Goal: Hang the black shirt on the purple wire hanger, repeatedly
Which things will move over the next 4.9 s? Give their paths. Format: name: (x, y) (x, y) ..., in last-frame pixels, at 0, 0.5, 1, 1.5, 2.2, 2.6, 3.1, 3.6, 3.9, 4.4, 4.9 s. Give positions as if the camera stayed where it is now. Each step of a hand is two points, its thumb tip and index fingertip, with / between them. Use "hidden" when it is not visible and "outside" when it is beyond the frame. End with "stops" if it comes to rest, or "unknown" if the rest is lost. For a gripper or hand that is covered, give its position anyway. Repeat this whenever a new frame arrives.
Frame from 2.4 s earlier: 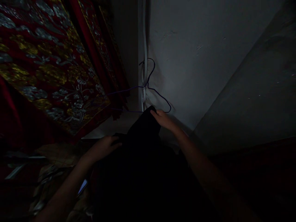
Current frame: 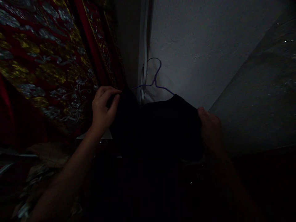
black shirt: (148, 151) (133, 169) (123, 164) (140, 141) (140, 153) (138, 157) (139, 162) (137, 155) (136, 155) (128, 153) (134, 169)
purple wire hanger: (153, 88) (115, 121) (91, 112) (142, 76) (141, 92) stops
left hand: (118, 95)/(121, 94) (125, 131)/(134, 134) (97, 119)/(89, 123) (120, 122)/(121, 120) (135, 134)/(131, 140) (136, 143)/(138, 139) (139, 145)/(139, 147) (130, 134)/(129, 131) (131, 113)/(133, 105) (97, 98)/(97, 100) (107, 134)/(109, 135)
right hand: (197, 106)/(196, 119) (146, 158)/(145, 160) (151, 120)/(148, 121) (193, 93)/(187, 94) (156, 136)/(152, 140) (141, 140)/(140, 150) (139, 137)/(139, 147) (137, 103)/(136, 114) (137, 104)/(136, 117) (135, 125)/(134, 135) (145, 138)/(144, 148)

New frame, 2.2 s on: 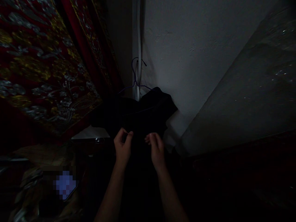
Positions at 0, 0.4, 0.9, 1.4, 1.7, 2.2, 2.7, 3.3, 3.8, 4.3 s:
black shirt: (138, 151) (135, 155) (137, 159) (135, 153) (132, 153) (125, 152) (132, 167) (137, 176) (132, 166) (132, 163)
purple wire hanger: (137, 87) (137, 87) (137, 87) (137, 87) (137, 87) (137, 87) (137, 87) (137, 87) (137, 87) (137, 94)
left hand: (131, 132)/(128, 138) (133, 141)/(135, 137) (136, 142)/(136, 145) (127, 132)/(126, 129) (126, 110)/(128, 102) (88, 96)/(89, 98) (102, 134)/(105, 135) (127, 142)/(136, 140) (107, 151)/(106, 150) (107, 111)/(108, 110)
right hand: (153, 133)/(149, 137) (138, 137)/(138, 147) (135, 135)/(136, 145) (132, 100)/(132, 111) (132, 100)/(132, 114) (131, 123)/(131, 133) (142, 136)/(141, 146) (139, 139)/(135, 141) (144, 110)/(144, 116) (142, 117)/(146, 124)

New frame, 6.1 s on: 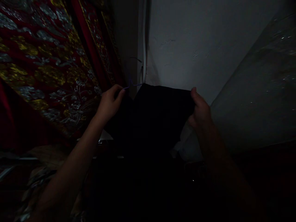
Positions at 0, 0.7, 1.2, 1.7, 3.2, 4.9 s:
black shirt: (146, 148) (140, 168) (143, 167) (137, 146) (142, 161) (137, 166)
purple wire hanger: (131, 86) (141, 121) (142, 121) (146, 81) (144, 96) (144, 96)
left hand: (124, 91)/(125, 93) (138, 124)/(142, 125) (141, 126)/(150, 119) (115, 130)/(115, 128) (141, 147)/(143, 148) (106, 133)/(108, 132)
right hand: (192, 88)/(179, 94) (137, 139)/(140, 116) unknown

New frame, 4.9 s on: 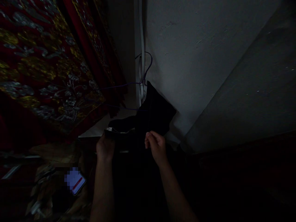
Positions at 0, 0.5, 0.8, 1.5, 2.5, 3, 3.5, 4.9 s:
black shirt: (139, 160) (145, 175) (150, 165) (142, 163) (148, 148) (147, 148) (161, 158) (145, 151)
purple wire hanger: (141, 88) (141, 88) (141, 88) (156, 89) (146, 85) (146, 85) (125, 89) (140, 84)
left hand: (107, 129)/(109, 128) (141, 137)/(143, 134) (142, 152)/(142, 154) (115, 119)/(110, 124) (124, 90)/(123, 80) (115, 99)/(117, 96) (129, 97)/(135, 92) (138, 141)/(138, 140)
right hand: (147, 131)/(146, 141) (146, 142)/(141, 142) (159, 118)/(154, 118) (168, 114)/(170, 116) unknown

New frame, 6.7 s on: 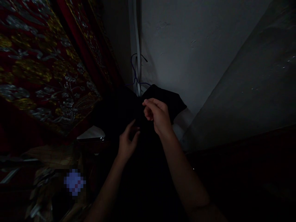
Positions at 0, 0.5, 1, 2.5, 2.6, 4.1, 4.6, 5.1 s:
black shirt: (141, 151) (137, 146) (141, 158) (137, 163) (138, 161) (143, 149) (145, 148) (143, 144)
left hand: (139, 131)/(135, 119) (124, 94)/(126, 95) (111, 132)/(111, 132) (115, 144)/(116, 143) (112, 135)/(111, 136) (112, 97)/(116, 95) (117, 90)/(121, 87) (107, 95)/(109, 95)
right hand: (144, 98)/(143, 104) (140, 115)/(142, 118) (144, 135)/(146, 141) (152, 109)/(154, 114) (154, 109)/(157, 114) (181, 94)/(182, 92) unknown

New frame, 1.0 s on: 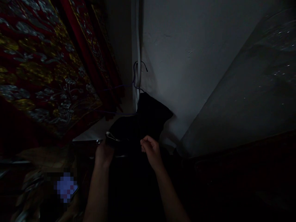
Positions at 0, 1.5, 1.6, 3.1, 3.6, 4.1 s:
black shirt: (136, 163) (132, 168) (133, 166) (139, 154) (141, 153) (139, 149)
left hand: (108, 136)/(108, 136) (111, 148)/(112, 146) (109, 139)/(107, 140) (111, 101)/(115, 99) (116, 95)/(120, 92) (106, 99)/(108, 98)
right hand: (141, 140)/(143, 146) (149, 114)/(151, 119) (152, 114)/(154, 120) (178, 101)/(179, 99) unknown

